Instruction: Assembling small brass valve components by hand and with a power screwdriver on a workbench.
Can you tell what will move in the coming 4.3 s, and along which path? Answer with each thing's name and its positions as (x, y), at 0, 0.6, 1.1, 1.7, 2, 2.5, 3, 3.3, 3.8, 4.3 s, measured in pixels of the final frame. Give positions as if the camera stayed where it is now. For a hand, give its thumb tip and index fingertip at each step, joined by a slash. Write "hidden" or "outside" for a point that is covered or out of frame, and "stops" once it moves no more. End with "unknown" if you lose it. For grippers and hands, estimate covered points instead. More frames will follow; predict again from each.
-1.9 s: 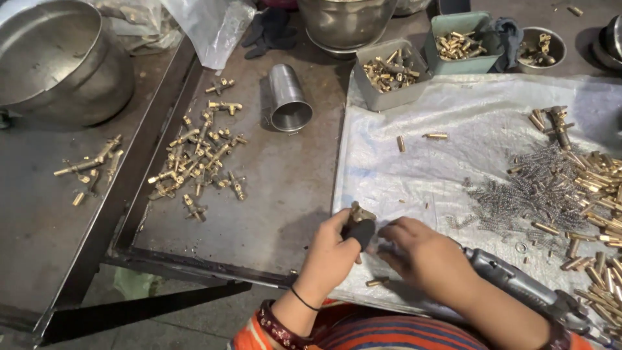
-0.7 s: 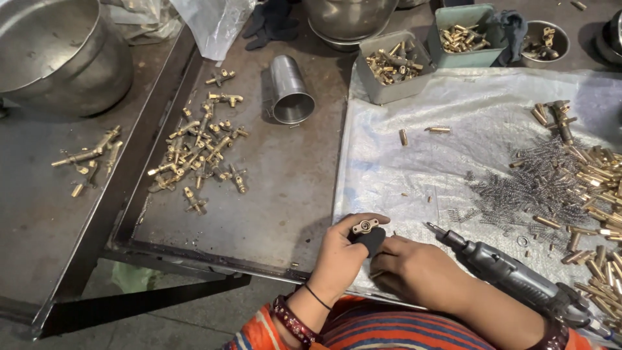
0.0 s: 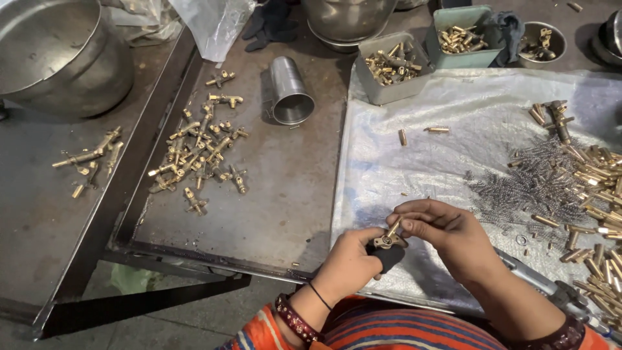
brass valve body: (390, 241) (384, 251) (360, 232) (371, 240) (379, 243) (408, 230) (441, 215) (454, 197) (462, 207) (449, 197)
grey power screwdriver: (525, 275) (525, 275) (525, 275) (525, 275) (525, 275) (507, 268) (512, 269) (526, 264) stops
brass spindle pin: (394, 228) hidden hidden hidden hidden hidden hidden hidden (482, 204) (501, 196)
left hand: (392, 256)/(402, 244) (383, 234)/(392, 250) (352, 204)/(372, 240) (365, 214)/(381, 238) (376, 218)/(388, 248) (415, 244)/(423, 239) (460, 196)/(478, 208) (464, 171)/(495, 187) (468, 179)/(487, 178) (451, 164)/(485, 169)
right hand: (408, 224)/(399, 212) (404, 243)/(401, 209) (405, 243)/(395, 228) (383, 242)/(383, 231) (402, 246)/(404, 233) (513, 297)/(523, 258) (519, 302)/(511, 258) (516, 294)/(517, 256) (494, 219)/(502, 190) (508, 207)/(505, 202)

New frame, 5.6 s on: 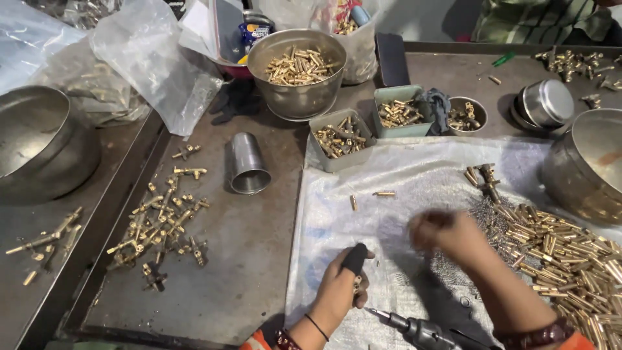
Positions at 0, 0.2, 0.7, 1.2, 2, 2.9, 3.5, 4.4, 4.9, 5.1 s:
brass valve body: (358, 283) (358, 289) (373, 272) (385, 263) (394, 271) (394, 282) (396, 282) (386, 281) stops
brass spindle pin: hidden hidden hidden hidden (405, 261) (402, 278) hidden hidden hidden hidden
left hand: (360, 254)/(372, 258) (363, 253)/(368, 261) (388, 282)/(384, 263) (400, 274)/(407, 266) (398, 287)/(406, 273) (402, 298)/(408, 289) (395, 270)/(402, 286) (384, 258)/(393, 285) stops
right hand: (417, 223)/(413, 223) (454, 173)/(451, 162) (545, 223)/(545, 212) (528, 229)/(534, 229) (416, 258)/(410, 250) (410, 279)/(406, 267) (490, 289)/(489, 274) (462, 292)/(462, 280) (397, 294)/(396, 279) (399, 292)/(397, 279)

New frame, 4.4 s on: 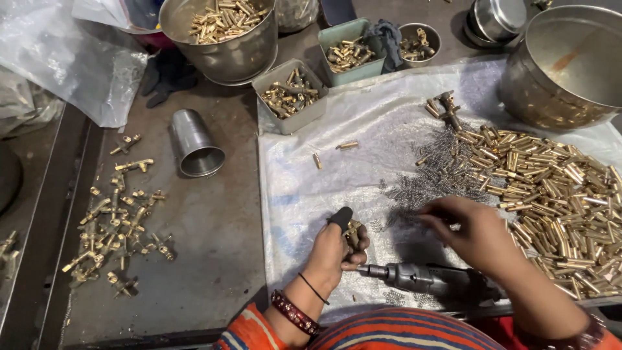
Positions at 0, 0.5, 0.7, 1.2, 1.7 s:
right hand: (424, 226)/(423, 215) (362, 243)/(358, 229) (363, 241)/(360, 229) (395, 236)/(393, 221) (417, 184)/(417, 159)

